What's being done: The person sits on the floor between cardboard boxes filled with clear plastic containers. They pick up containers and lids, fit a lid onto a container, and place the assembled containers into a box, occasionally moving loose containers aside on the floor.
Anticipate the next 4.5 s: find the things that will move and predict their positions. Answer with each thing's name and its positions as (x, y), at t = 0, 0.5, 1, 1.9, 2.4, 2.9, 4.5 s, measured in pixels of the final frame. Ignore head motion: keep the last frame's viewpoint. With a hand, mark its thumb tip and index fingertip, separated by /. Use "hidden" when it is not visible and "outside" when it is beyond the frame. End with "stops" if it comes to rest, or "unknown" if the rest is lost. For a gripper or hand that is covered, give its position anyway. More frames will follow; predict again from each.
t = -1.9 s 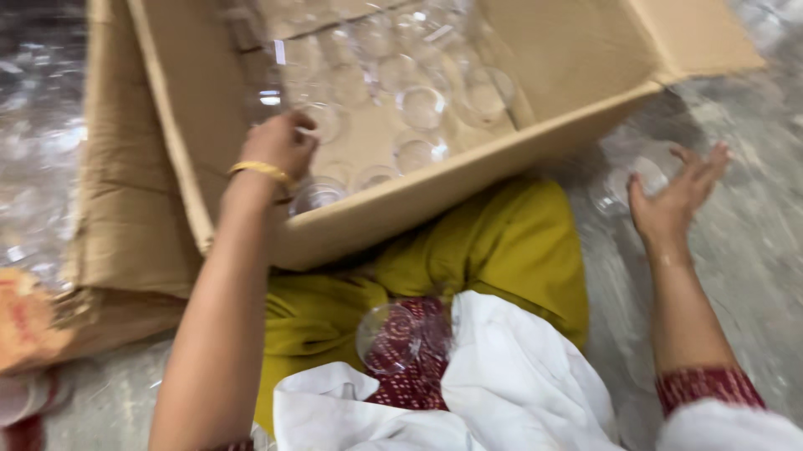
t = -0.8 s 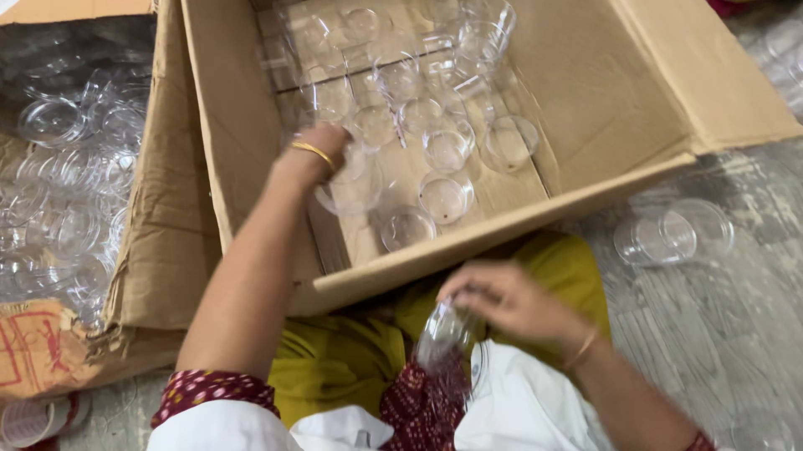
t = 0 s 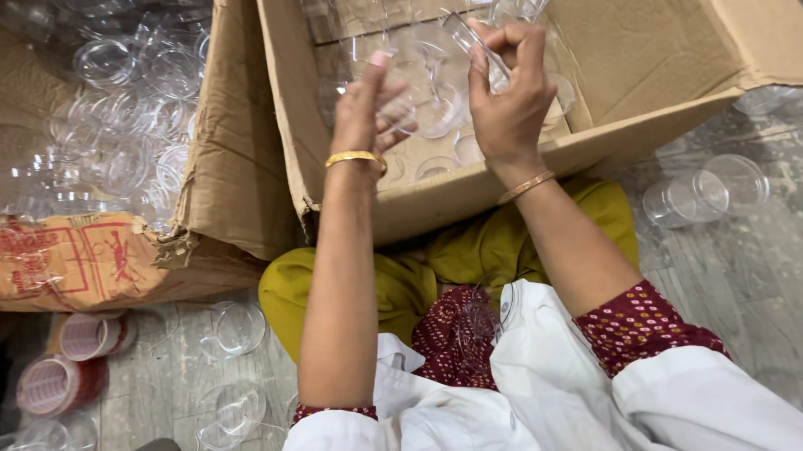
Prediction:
clear plastic container: (414, 98) (390, 86) (397, 88) (406, 101) (401, 101) (414, 94) hidden
clear round plastic lid: (479, 50) (423, 68) (429, 80) (430, 91) (428, 94) (443, 87) hidden
left hand: (378, 54)/(385, 75) (361, 48)/(365, 41) (381, 66)/(388, 72) (390, 72)/(393, 80) (393, 72)/(399, 81) (380, 71)/(391, 71) (443, 129)/(428, 106)
right hand: (477, 49)/(497, 40) (424, 107)/(447, 54) (415, 125)/(437, 27) (414, 141)/(420, 39) (416, 145)/(416, 46) (431, 141)/(447, 29) (654, 14)/outside

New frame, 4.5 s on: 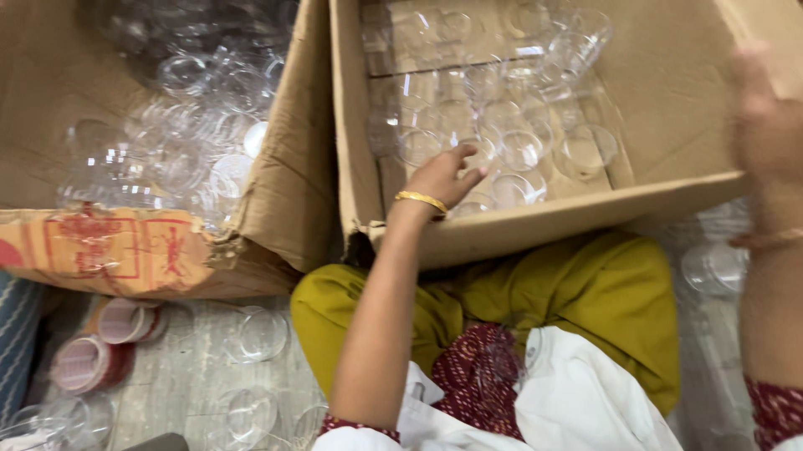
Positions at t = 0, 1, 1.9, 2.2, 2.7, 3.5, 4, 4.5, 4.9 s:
stack of clear plastic lids: hidden hidden hidden hidden hidden (272, 142) (283, 94) (305, 101) (302, 106)
left hand: (485, 169)/(472, 146) (318, 190)/(309, 178) (319, 208)/(322, 196) (270, 192)/(271, 175) (276, 134)/(278, 134) (305, 159)/(287, 156) (281, 90)/(271, 105) (309, 109)/(289, 114) (297, 109)/(285, 104)
right hand: (710, 88)/(750, 45) (311, 173)/(327, 167) (310, 173)/(320, 163) (308, 174)/(321, 164) (309, 177)/(320, 168) stops

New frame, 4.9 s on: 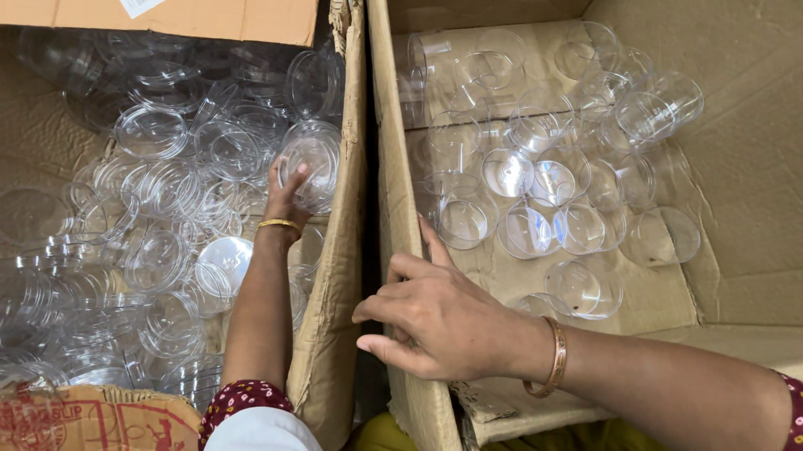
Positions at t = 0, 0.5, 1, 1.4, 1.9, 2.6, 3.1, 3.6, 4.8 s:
stack of clear plastic lids: (310, 167) (307, 165) (220, 145) outside outside outside stops
clear plastic container: (454, 150) (454, 150) (454, 150) (454, 150) (454, 150) (446, 146) (441, 144) (537, 196) (564, 213)
clear round plastic lid: hidden hidden hidden hidden hidden (755, 288) (651, 339) (724, 257) (651, 227)
left hand: (303, 169)/(284, 155) (298, 155)/(282, 147) (150, 107)/(90, 45) outside outside/(537, 438) (505, 187)/(498, 162) (435, 192)/(446, 128) (545, 238)/(552, 176) (572, 210)/(532, 161)
right hand: (369, 349)/(367, 323) (364, 349)/(364, 323) (398, 199)/(379, 195) (632, 244)/(603, 234) outside/(553, 450) (742, 259)/(735, 247) (650, 317)/(641, 301) (729, 237)/(727, 225) (612, 272)/(700, 158)

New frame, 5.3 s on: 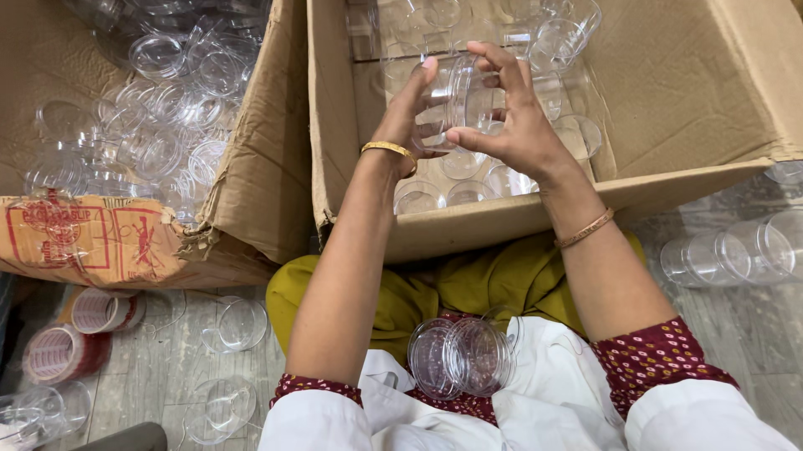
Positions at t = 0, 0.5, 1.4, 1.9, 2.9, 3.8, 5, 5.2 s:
large open brown cardboard box: (514, 100) (514, 100) (514, 100) (514, 100) (497, 88) (499, 104) (483, 34) (485, 2)
clear plastic container: (437, 100) (443, 105) (440, 107) (699, 101) hidden hidden hidden hidden
clear round plastic lid: (465, 98) (468, 103) (467, 108) (737, 119) hidden hidden hidden hidden
left hand: (428, 67)/(429, 71) (426, 68)/(430, 67) (427, 74)/(433, 59) (439, 89)/(439, 58) (337, 180)/(324, 165) (333, 276)/(311, 244) (347, 161)/(324, 141) (358, 153)/(342, 145)
right hand: (448, 143)/(474, 47) (446, 150)/(470, 56) (443, 158)/(465, 64) (658, 146)/(783, 86) (691, 116)/(725, 101) (745, 178)/(762, 164) (621, 145)/(689, 101) (590, 145)/(634, 112)

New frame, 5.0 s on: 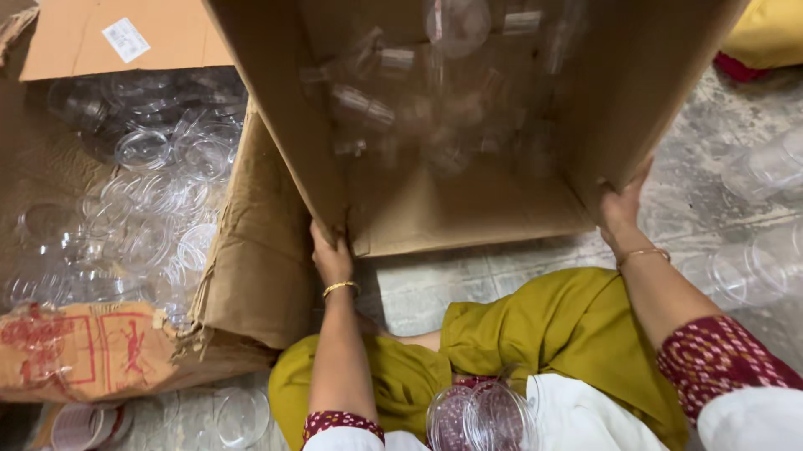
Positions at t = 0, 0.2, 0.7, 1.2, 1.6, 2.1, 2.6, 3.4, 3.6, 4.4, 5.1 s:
large open brown cardboard box: (458, 100) (455, 71) (451, 63) (416, 65) stops
small clear plastic lid: hidden hidden hidden hidden hidden hidden hidden (392, 218) (373, 238) (193, 218) hidden
left hand: (339, 226)/(314, 209) (348, 215)/(331, 209) (341, 194)/(323, 190) (347, 226)/(337, 208) (373, 111)/(354, 88) (371, 130)/(359, 100) (375, 144)/(368, 129) (387, 219)/(387, 202) (383, 264)/(376, 231) (189, 200)/(179, 193) (422, 315)/(413, 308)
right hand: (602, 181)/(656, 136) (572, 183)/(606, 149) (566, 171)/(574, 154) (546, 103)/(549, 86) (541, 57)/(547, 40) (520, 86)/(525, 64) (485, 133)/(482, 109) (513, 192)/(506, 178) (591, 204)/(617, 205) (486, 256)/(487, 234) (495, 406)/(475, 388)

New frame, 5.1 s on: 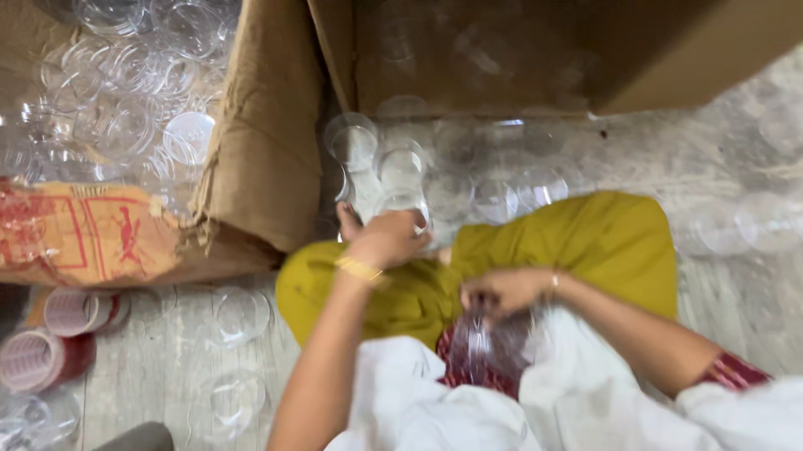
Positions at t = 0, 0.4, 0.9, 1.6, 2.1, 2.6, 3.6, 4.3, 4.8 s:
stack of clear plastic lids: (498, 343) (498, 343) (517, 342) (506, 231) (492, 242) hidden hidden hidden hidden
bunch of clear plastic lids: hidden hidden hidden hidden hidden hidden (195, 9) (231, 8) (239, 47)
left hand: (433, 237)/(422, 229) (478, 275)/(452, 269) (491, 317)/(486, 284) (439, 262)/(440, 249) (361, 245)/(355, 243) (259, 75)/(279, 71) (183, 7)/(168, 40) outside (265, 64)/(248, 27)
right hand: (490, 327)/(473, 310) (497, 198)/(495, 168) (513, 369)/(526, 303) (510, 246)/(505, 209) (523, 225)/(522, 206) (429, 173)/(418, 142) (285, 188)/(280, 193) (278, 188)/(275, 194) (279, 167)/(273, 172)

